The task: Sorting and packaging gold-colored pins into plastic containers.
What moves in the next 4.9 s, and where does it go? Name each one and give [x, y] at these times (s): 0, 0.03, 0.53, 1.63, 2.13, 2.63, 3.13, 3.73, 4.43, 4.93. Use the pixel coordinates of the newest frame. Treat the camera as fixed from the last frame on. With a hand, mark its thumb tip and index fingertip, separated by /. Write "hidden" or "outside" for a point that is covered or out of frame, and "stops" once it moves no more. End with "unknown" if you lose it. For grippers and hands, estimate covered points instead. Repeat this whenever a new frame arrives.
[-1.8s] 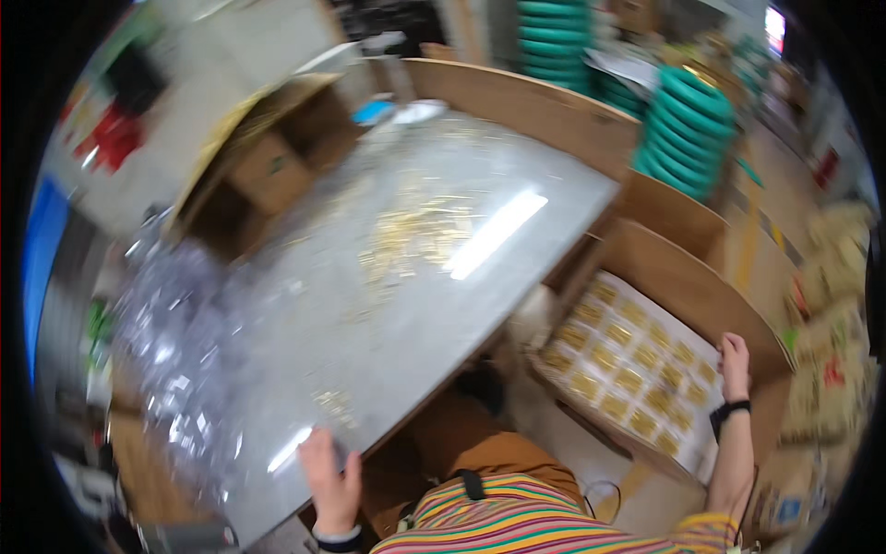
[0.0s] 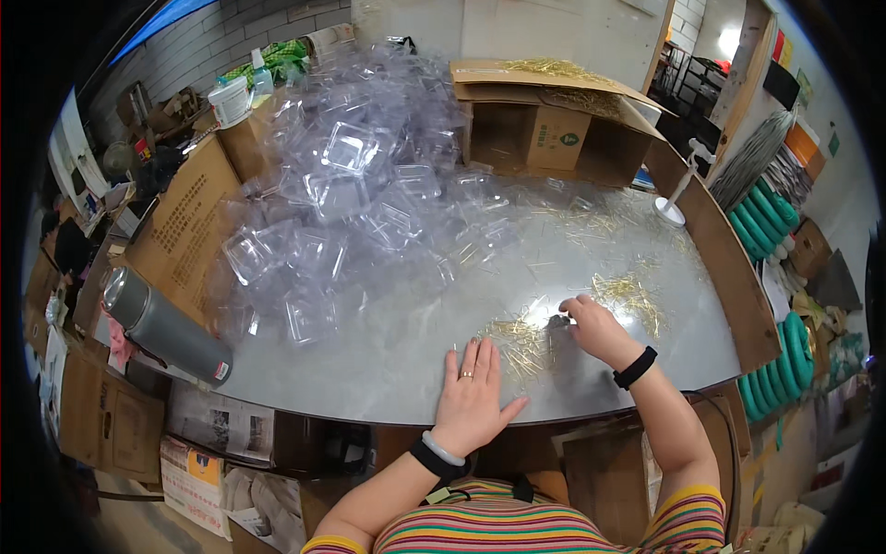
small bunch of gold pins: [519, 343] [519, 343] [519, 345] [489, 359] [491, 372] [496, 385] [489, 388] [503, 390] [489, 388] [498, 388]
left hand: [524, 398]/[494, 349] [525, 398]/[495, 348] [514, 390]/[501, 350] [489, 392]/[470, 344] [493, 393]/[483, 346] [493, 408]/[481, 353] [483, 405]/[479, 353] [485, 408]/[489, 363] [479, 403]/[487, 365] [489, 407]/[485, 363]
right hand: [572, 325]/[557, 309] [579, 326]/[565, 311] [556, 327]/[546, 310] [525, 331]/[524, 315] [496, 353]/[499, 335] [518, 405]/[513, 362] [492, 405]/[493, 367] [484, 412]/[513, 348] [477, 403]/[493, 356] [504, 404]/[504, 363]

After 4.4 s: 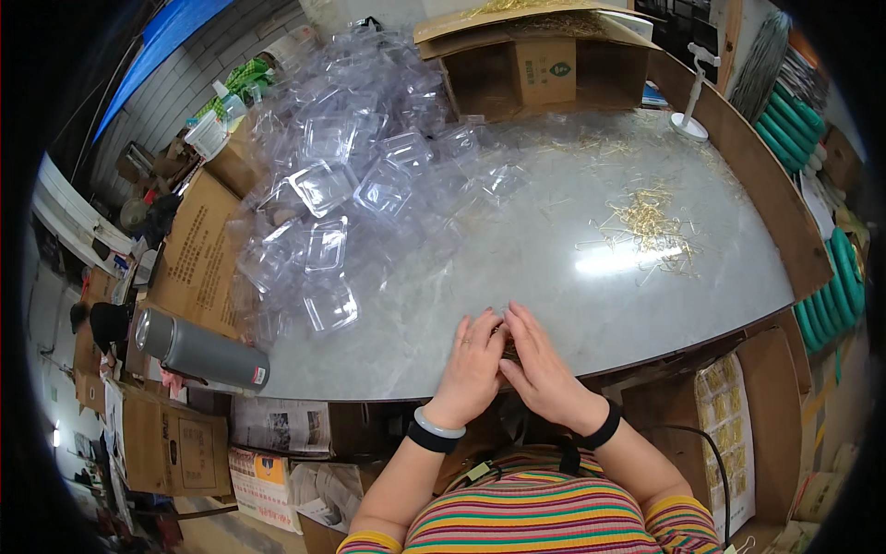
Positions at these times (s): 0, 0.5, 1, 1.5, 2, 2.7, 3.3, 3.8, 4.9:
small bunch of gold pins: [508, 349] [517, 347] [508, 350] [513, 348] [490, 353] [501, 349] [514, 345] [516, 343] [508, 345]
left hand: [509, 364]/[509, 324] [520, 367]/[506, 321] [513, 367]/[501, 331] [510, 358]/[506, 328] [493, 376]/[476, 306] [497, 375]/[485, 323] [513, 359]/[506, 317] [513, 361]/[514, 321] [505, 374]/[494, 321]
right hand: [503, 366]/[510, 313] [533, 363]/[525, 319] [511, 366]/[514, 310] [515, 373]/[516, 322] [501, 383]/[500, 325] [515, 370]/[509, 323] [524, 365]/[512, 318] [527, 356]/[518, 307] [535, 352]/[516, 324]

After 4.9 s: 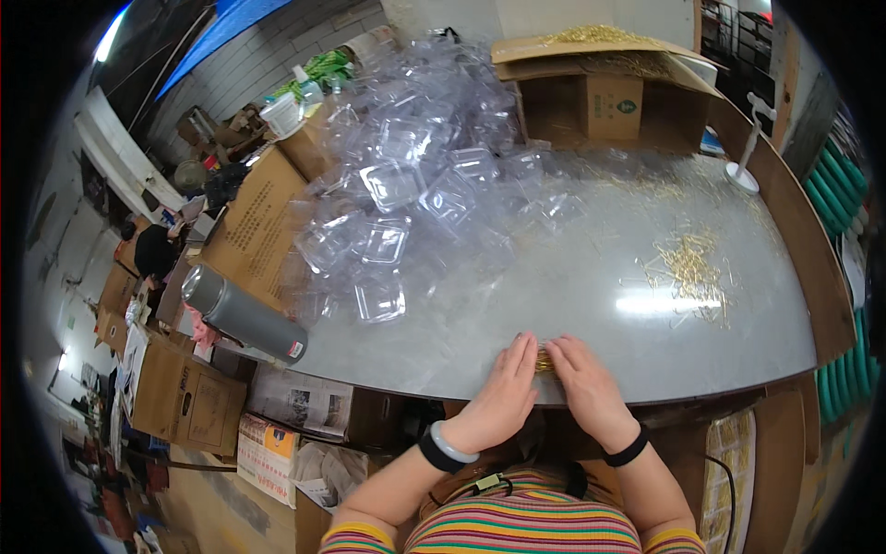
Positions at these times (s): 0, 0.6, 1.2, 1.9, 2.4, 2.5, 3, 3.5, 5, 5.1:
small bunch of gold pins: [543, 361] [572, 349] [572, 349] [572, 349] [572, 349] [572, 349] [572, 349] [572, 349] [510, 436] [516, 417]
clear plastic container: hidden [484, 248] [493, 378] [494, 395] [509, 401] [509, 404] [515, 390] [569, 360] [513, 438] [521, 419]
left hand: [533, 390]/[533, 338] [484, 247]/[474, 248] [493, 387]/[485, 346] [489, 394]/[489, 367] [500, 405]/[497, 375] [504, 410]/[494, 377] [501, 411]/[497, 398] [438, 358]/[428, 339] [507, 443]/[520, 414] [515, 432]/[525, 391]
right hand: [565, 375]/[553, 345] [577, 360]/[581, 331] [517, 406]/[514, 388] [512, 408]/[503, 400] [519, 411]/[512, 397] [519, 414]/[509, 399] [513, 416]/[513, 406] [557, 401]/[560, 391] [540, 446]/[525, 424] [545, 426]/[533, 405]

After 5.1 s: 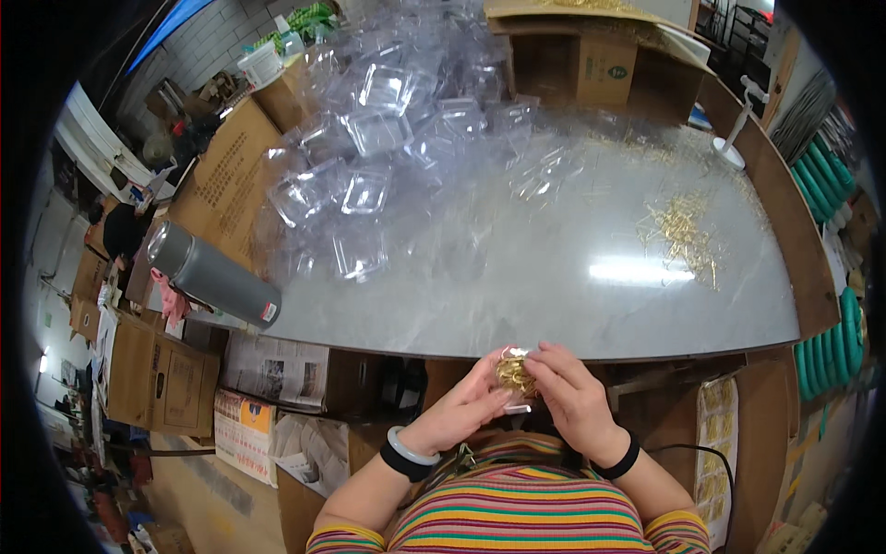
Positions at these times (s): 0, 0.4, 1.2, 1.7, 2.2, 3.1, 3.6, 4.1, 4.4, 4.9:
small bunch of gold pins: [514, 374] [531, 328] [551, 335] [547, 336] [554, 333] [544, 336] [550, 329] [553, 324] [554, 325] [548, 330]
clear plastic container: [515, 378] [533, 327] [553, 332] [549, 333] [558, 333] [545, 335] [550, 328] [556, 323] [554, 324] [550, 329]
left hand: [510, 392]/[517, 349] [539, 352]/[506, 293] [547, 361]/[537, 299] [546, 360]/[541, 314] [549, 357]/[542, 313] [540, 356]/[540, 315] [539, 346]/[523, 289] [552, 352]/[535, 305] stops
right hand: [540, 384]/[529, 362] [549, 338]/[545, 313] [562, 354]/[553, 298] [557, 359]/[567, 310] [586, 329]/[587, 314] [545, 355]/[553, 308] [582, 319]/[581, 303] [583, 306]/[585, 293] [579, 300]/[582, 294] [566, 323]/[563, 300]

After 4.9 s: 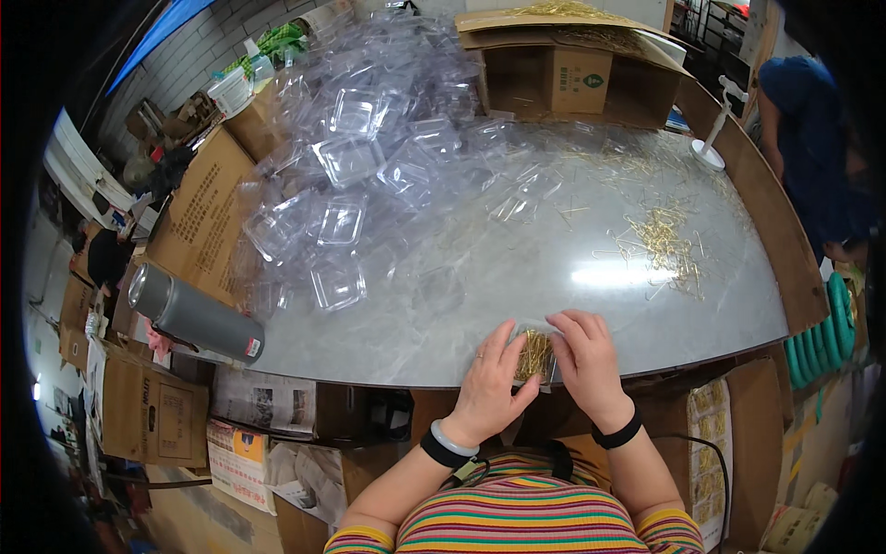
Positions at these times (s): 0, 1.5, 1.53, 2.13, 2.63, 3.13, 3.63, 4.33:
small bunch of gold pins: [533, 355] [501, 331] [501, 332] [483, 322] stops
clear plastic container: [534, 355] [501, 331] [501, 332] [483, 323] stops
loose pile of gold pins: [663, 242] [575, 233] stops
left hand: [535, 377]/[523, 334] [487, 362]/[484, 322] [487, 361]/[484, 322] [486, 354]/[483, 316] [483, 344]/[481, 310] [483, 348]/[480, 312] [491, 348]/[487, 309] [510, 383]/[515, 355]
right hand: [551, 345]/[547, 323] [595, 246]/[591, 223] [594, 241]/[591, 218] [601, 295]/[611, 256] [601, 311]/[615, 279] [576, 323]/[591, 285] [548, 330]/[556, 294] [570, 327]/[575, 298]

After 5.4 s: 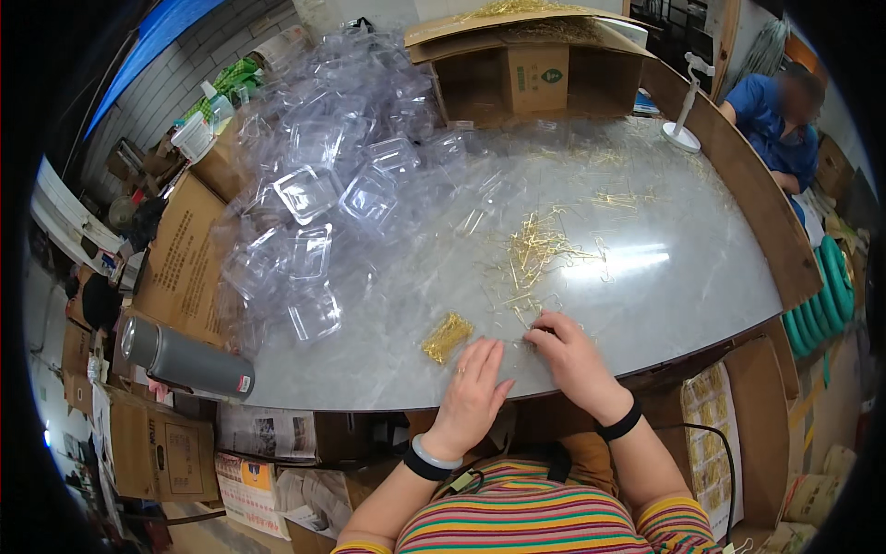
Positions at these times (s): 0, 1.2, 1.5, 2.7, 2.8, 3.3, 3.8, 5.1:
sparse bunch of gold pins: [523, 305] [531, 316] [528, 330] [541, 349] [541, 350] [538, 351] [542, 356] [508, 357]
left hand: [507, 384]/[500, 346] [524, 380]/[521, 343] [529, 385]/[511, 335] [559, 375]/[513, 315] [555, 374]/[517, 320] [533, 373]/[530, 331] [530, 380]/[531, 335] [502, 395]/[494, 349]
right hand: [538, 353]/[528, 330] [556, 300]/[540, 282] [571, 316]/[549, 293] [528, 305]/[532, 296] [530, 304]/[531, 297] [537, 310]/[538, 304] [563, 369]/[560, 330] [540, 366]/[528, 351]

